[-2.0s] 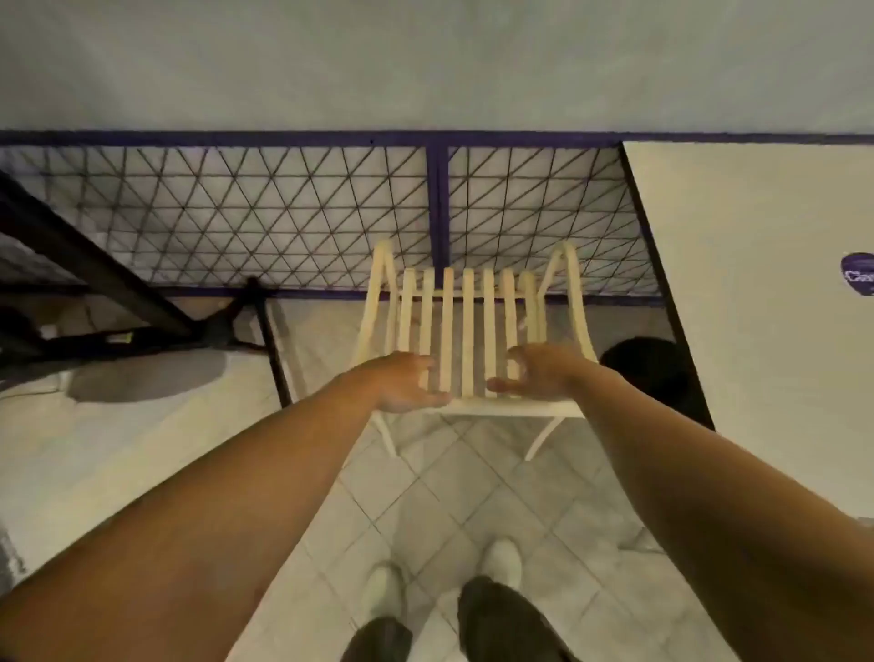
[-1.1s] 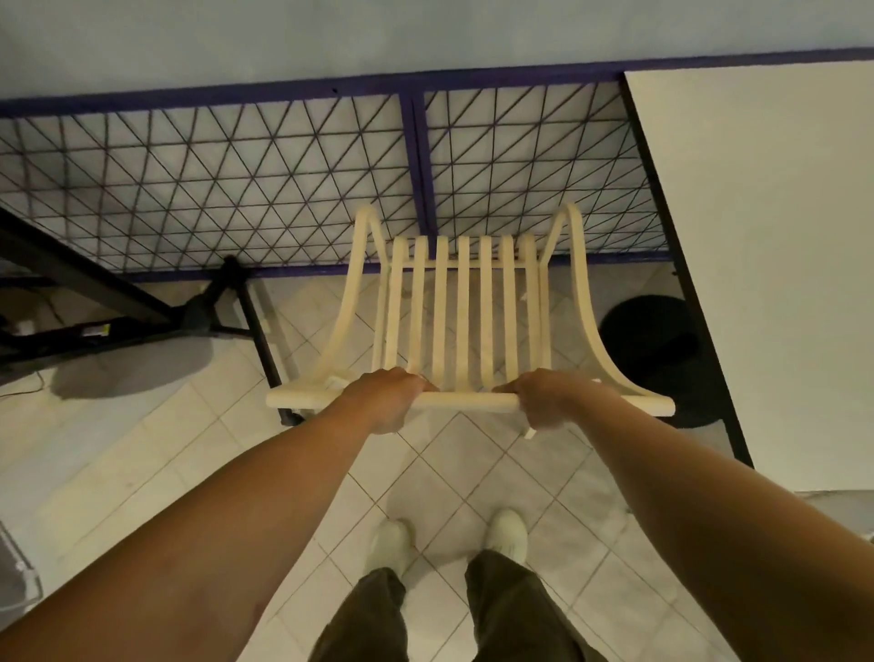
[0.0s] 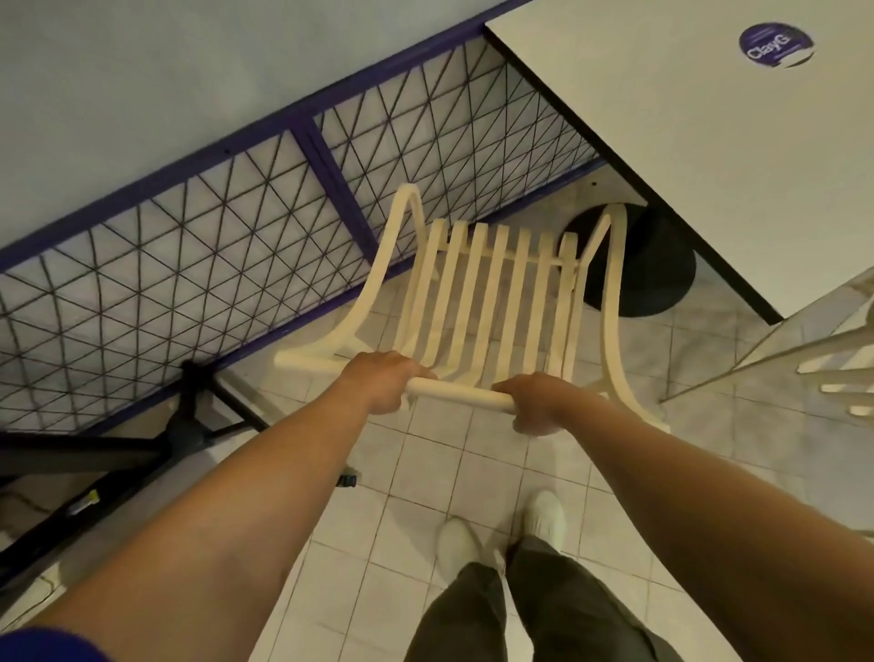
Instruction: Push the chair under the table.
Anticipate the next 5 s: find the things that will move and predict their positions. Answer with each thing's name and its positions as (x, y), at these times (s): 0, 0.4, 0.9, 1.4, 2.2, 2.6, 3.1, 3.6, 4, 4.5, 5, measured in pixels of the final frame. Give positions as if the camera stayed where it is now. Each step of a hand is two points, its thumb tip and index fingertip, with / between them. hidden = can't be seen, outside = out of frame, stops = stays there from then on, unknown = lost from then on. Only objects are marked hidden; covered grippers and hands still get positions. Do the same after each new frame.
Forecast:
cream slatted armchair: (481, 321) (489, 324) (472, 316) (449, 317) (462, 307) (451, 269) (451, 262) (454, 263) (444, 252) (446, 226) (435, 211)
left hand: (393, 389)/(439, 377) (399, 395)/(440, 374) (390, 388)/(450, 376) (382, 391)/(446, 375) (364, 348)/(424, 351) (351, 299)/(409, 313) (352, 296)/(396, 298) (359, 295)/(386, 294) (347, 283)/(388, 284) (347, 224)/(381, 236) (344, 226)/(373, 232)
right hand: (519, 420)/(492, 399) (527, 420)/(487, 387) (528, 423)/(492, 381) (524, 424)/(491, 381) (481, 418)/(459, 375) (450, 383)/(439, 339) (441, 376)/(445, 343) (445, 374)/(445, 333) (434, 371)/(440, 329) (401, 324)/(418, 287) (386, 307)/(408, 282)

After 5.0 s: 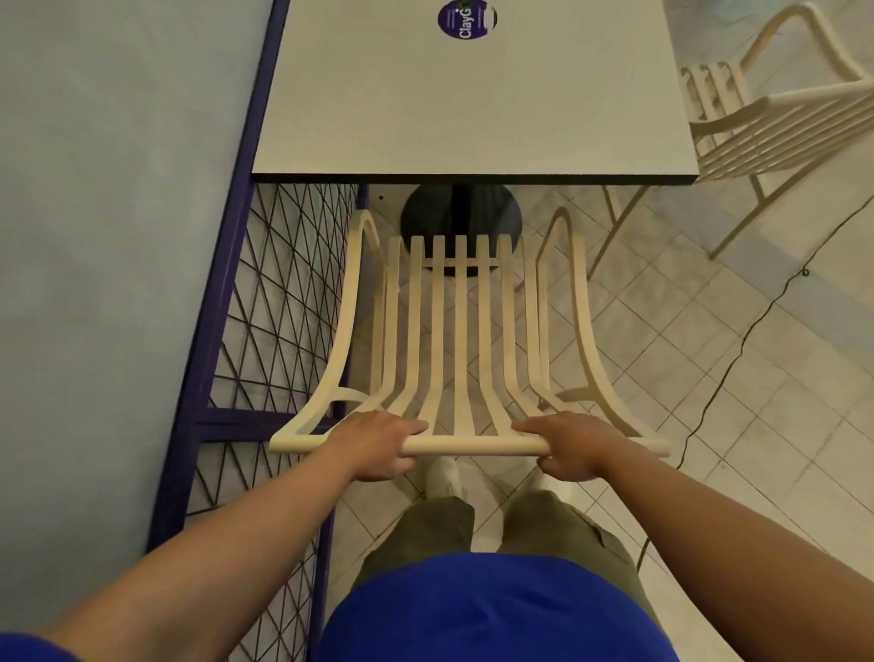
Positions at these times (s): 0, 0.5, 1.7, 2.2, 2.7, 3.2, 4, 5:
cream slatted armchair: (460, 352) (462, 352) (449, 341) (449, 321) (449, 321) (446, 332) (442, 348) (464, 301)
left hand: (414, 454)/(429, 425) (377, 448)/(432, 413) (410, 424)/(383, 409) (412, 391)/(391, 380) (358, 397)/(420, 371) (351, 416)/(416, 390) (410, 428)/(407, 407) (673, 445)/(643, 423)
right hand: (537, 461)/(508, 422) (563, 453)/(513, 414) (498, 424)/(521, 419) (500, 389)/(522, 389) (531, 410)/(493, 372) (535, 421)/(490, 392) (483, 426)/(493, 404) (708, 458)/(701, 446)

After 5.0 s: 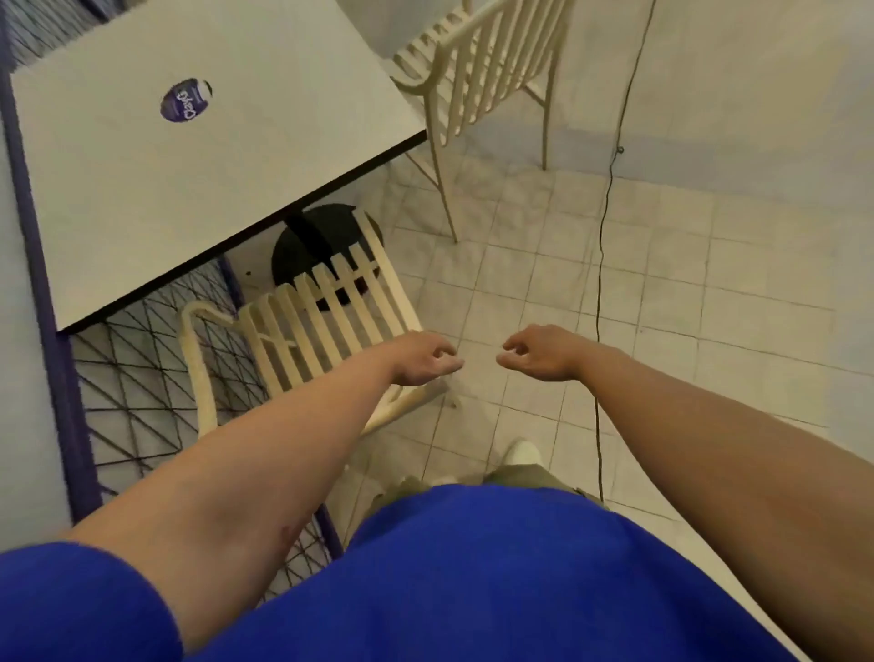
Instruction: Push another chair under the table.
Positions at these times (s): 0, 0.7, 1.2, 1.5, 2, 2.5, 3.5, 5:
cream slatted armchair: (478, 68) (478, 68) (478, 68) (478, 68) (478, 68) (474, 53) (449, 30) (454, 31)
left hand: (466, 361)/(454, 354) (546, 212)/(531, 214) (510, 117)/(496, 132) (522, 64)/(508, 83) outside (490, 33)/(503, 9) outside outside
right hand: (495, 356)/(506, 346) (591, 216)/(600, 218) (552, 89)/(557, 99) (556, 37)/(557, 50) outside outside outside outside

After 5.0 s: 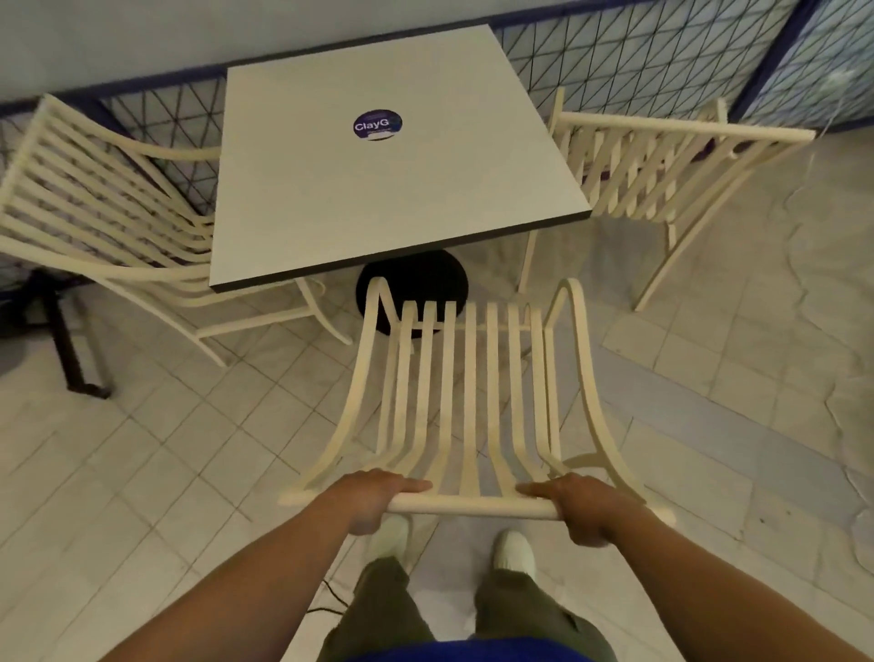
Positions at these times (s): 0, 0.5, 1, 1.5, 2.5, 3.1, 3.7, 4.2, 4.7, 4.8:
cream slatted armchair: (470, 410) (464, 407) (454, 398) (455, 399) (435, 359) (436, 354) (435, 356) stops
left hand: (373, 510)/(432, 478) (392, 521)/(446, 478) (406, 506)/(437, 468) (445, 492)/(438, 467) (385, 445)/(403, 406) (363, 429)/(409, 395) (361, 437)/(409, 401) (358, 443)/(406, 407) (359, 441)/(403, 405) (374, 446)/(400, 401)
right hand: (568, 524)/(517, 478) (584, 498)/(528, 466) (558, 480)/(521, 446) (531, 483)/(516, 446) (510, 409)/(484, 381) (536, 394)/(486, 376) (532, 397)/(485, 377) (532, 407)/(487, 385) (532, 406)/(490, 381) (526, 406)/(491, 379)

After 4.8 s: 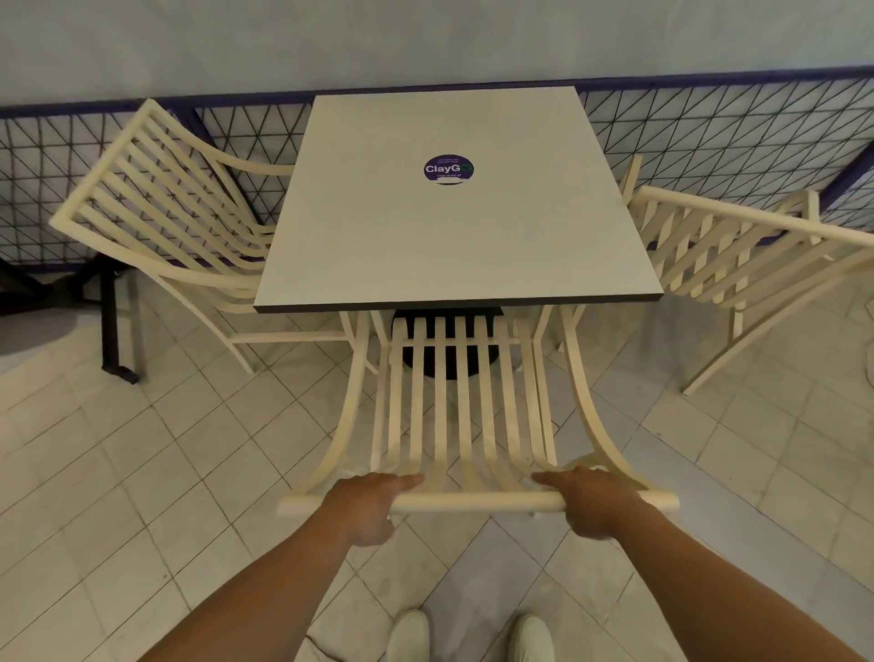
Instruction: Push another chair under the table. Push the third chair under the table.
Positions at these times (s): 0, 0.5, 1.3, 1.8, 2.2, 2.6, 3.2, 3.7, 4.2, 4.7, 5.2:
cream slatted armchair: (463, 416) (672, 315) stops
cream slatted armchair: (718, 255) (718, 255) (718, 255) (718, 255) (718, 255) (718, 255) (718, 255) (716, 238) (702, 248) (705, 249) (720, 249)
left hand: (388, 520)/(425, 471) (444, 552)/(447, 484) outside outside/(857, 596) outside outside outside/(836, 225) (755, 220)/(746, 209) (702, 222)/(733, 224) (724, 228)/(749, 226) (797, 247)/(803, 235)
right hand: (565, 508)/(529, 466) (560, 557)/(559, 496) outside outside outside outside outside (805, 231)/(786, 217) (809, 249)/(770, 231) (829, 249)/(786, 232) outside/(837, 231)

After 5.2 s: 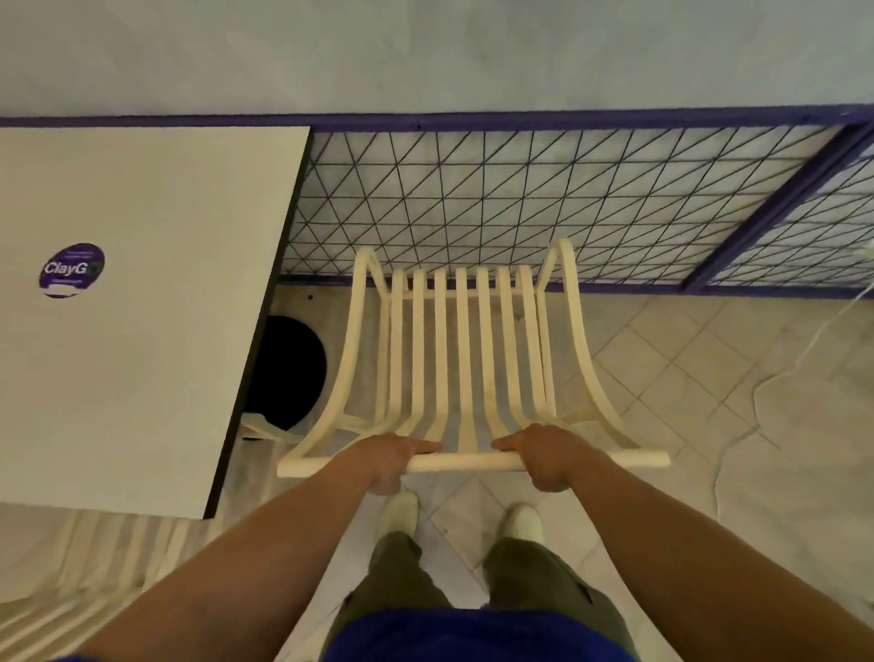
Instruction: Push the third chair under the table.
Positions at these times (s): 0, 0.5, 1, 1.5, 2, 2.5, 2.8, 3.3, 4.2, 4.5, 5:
cream slatted armchair: (464, 373) (454, 376) (453, 376) (456, 376) (452, 377) (438, 380) (439, 379) (443, 375) (445, 368) (444, 368) (442, 346)
left hand: (393, 475)/(440, 439) (428, 498)/(461, 449) (427, 501)/(459, 452) (425, 511)/(465, 450) (503, 507)/(511, 440) (531, 479)/(508, 425) (525, 480)/(509, 424) (527, 479)/(520, 415) (565, 428)/(539, 388) (560, 438)/(538, 388) (563, 381)/(538, 342)
right hand: (534, 472)/(492, 436) (559, 451)/(519, 429) (565, 452)/(528, 428) (586, 451)/(530, 426) (618, 383)/(559, 388) (602, 360)/(557, 362) (601, 362)/(555, 357) (600, 339)/(555, 357) (606, 297)/(564, 307) (607, 286)/(567, 308) (588, 243)/(557, 266)

